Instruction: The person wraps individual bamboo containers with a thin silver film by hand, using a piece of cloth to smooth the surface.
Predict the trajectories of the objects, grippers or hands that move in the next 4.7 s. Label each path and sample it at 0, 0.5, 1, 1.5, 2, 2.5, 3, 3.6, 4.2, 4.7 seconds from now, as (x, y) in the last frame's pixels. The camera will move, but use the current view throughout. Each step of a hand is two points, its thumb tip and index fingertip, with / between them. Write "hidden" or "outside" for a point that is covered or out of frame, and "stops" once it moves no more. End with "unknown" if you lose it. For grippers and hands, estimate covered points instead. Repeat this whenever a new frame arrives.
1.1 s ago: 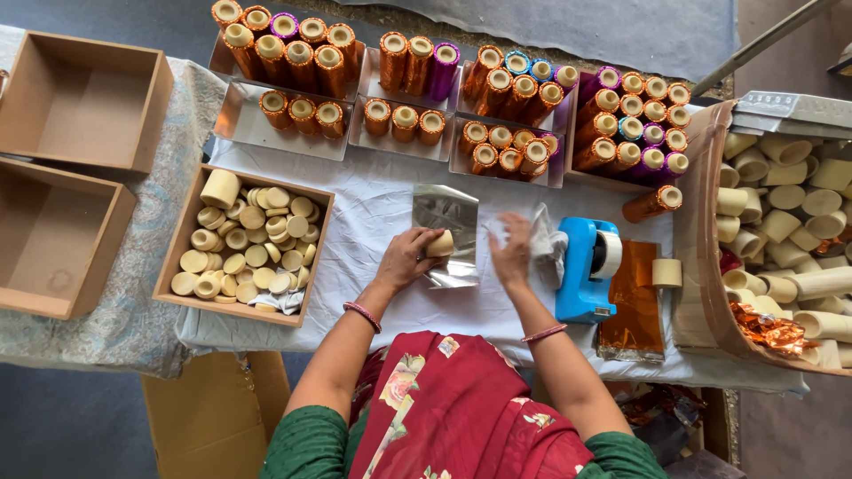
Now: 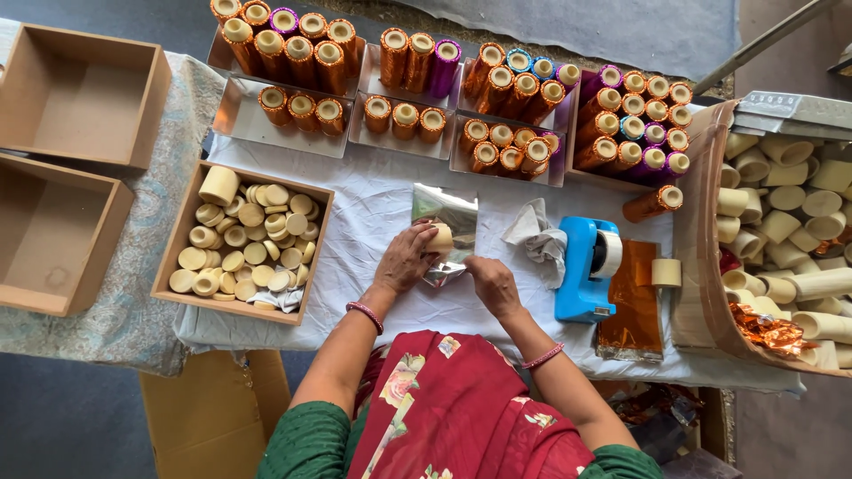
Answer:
white wiping cloth: (538, 241) (538, 241) (531, 228) (537, 236) (537, 236) (468, 222) (440, 235) (487, 215) (506, 206) (506, 206)
left hand: (437, 258)/(434, 230) (437, 257)/(434, 229) (444, 256)/(438, 228) (442, 254)/(437, 225) (442, 252)/(436, 226) (442, 257)/(434, 221) (434, 257)/(414, 213) (437, 258)/(417, 212) (440, 269)/(435, 236) (442, 271)/(428, 220)
right hand: (472, 268)/(468, 263) (471, 266)/(475, 258) (525, 245)/(535, 221) (475, 266)/(470, 259) (483, 247)/(487, 241) (484, 240)/(477, 226) (437, 256)/(430, 240) (495, 243)/(489, 229) (458, 256)/(458, 248) (456, 247)/(460, 227)

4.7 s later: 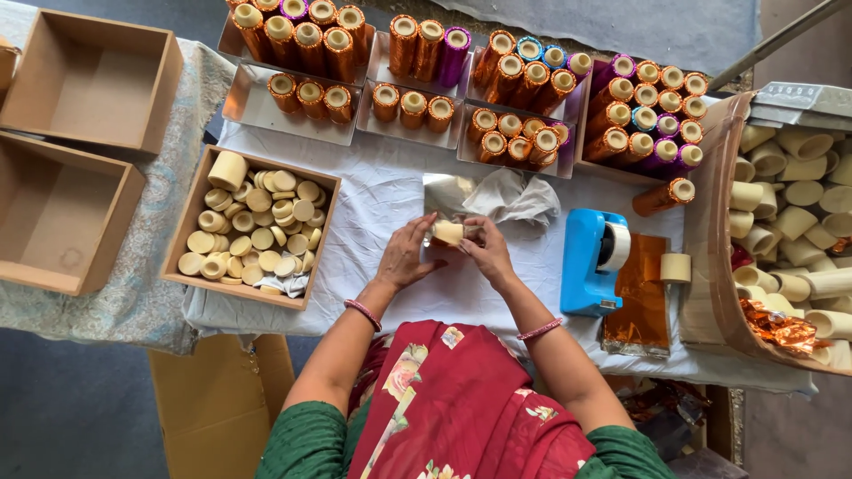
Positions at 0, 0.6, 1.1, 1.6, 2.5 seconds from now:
silver film sheet: (449, 209) (452, 212) (450, 215) (457, 215) (468, 224)
white wiping cloth: (513, 201) (513, 201) (513, 201) (513, 201) (537, 197)
left hand: (445, 265)/(433, 213) (441, 268)/(440, 223) (429, 251)/(426, 245) (448, 246)/(448, 240) (457, 259)/(461, 238)
right hand: (461, 241)/(465, 221) (474, 244)/(472, 232) (474, 248)/(472, 237) (469, 259)/(471, 227) (502, 212)/(501, 208)

